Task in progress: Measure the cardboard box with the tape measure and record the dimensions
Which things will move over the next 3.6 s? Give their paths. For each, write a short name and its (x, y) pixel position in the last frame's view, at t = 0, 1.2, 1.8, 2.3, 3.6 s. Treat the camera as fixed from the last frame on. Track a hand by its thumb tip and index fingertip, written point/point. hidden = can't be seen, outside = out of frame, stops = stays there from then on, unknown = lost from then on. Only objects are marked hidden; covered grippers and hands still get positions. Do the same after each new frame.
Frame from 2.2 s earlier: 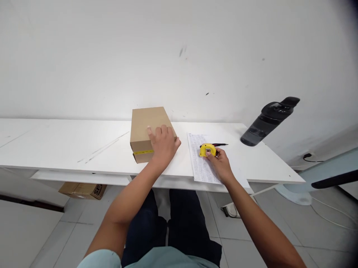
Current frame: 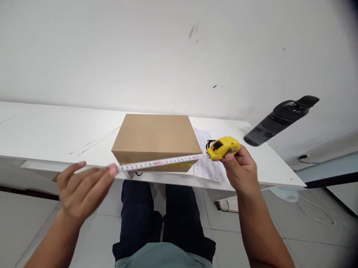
cardboard box with yellow tape: (157, 142) (152, 148) (158, 147) stops
yellow tape measure: (223, 148) (200, 199) (208, 196) (227, 168) (202, 139)
left hand: (116, 172)/(120, 174) (113, 117)/(110, 117) (141, 171)/(139, 147) (116, 159)/(106, 150) (124, 152)/(125, 142)
right hand: (225, 155)/(224, 144) (208, 207)/(201, 187) (222, 200)/(194, 183) (227, 182)/(226, 160) (205, 144)/(202, 137)

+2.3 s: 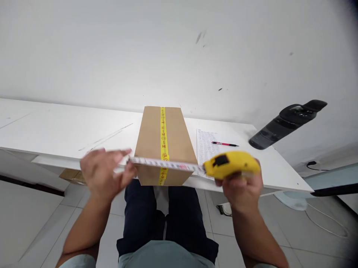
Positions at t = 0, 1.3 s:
yellow tape measure: (230, 165) (207, 139)
left hand: (125, 156)/(116, 147) (132, 150)/(133, 141)
right hand: (231, 179)/(229, 159) (209, 144)/(206, 138)

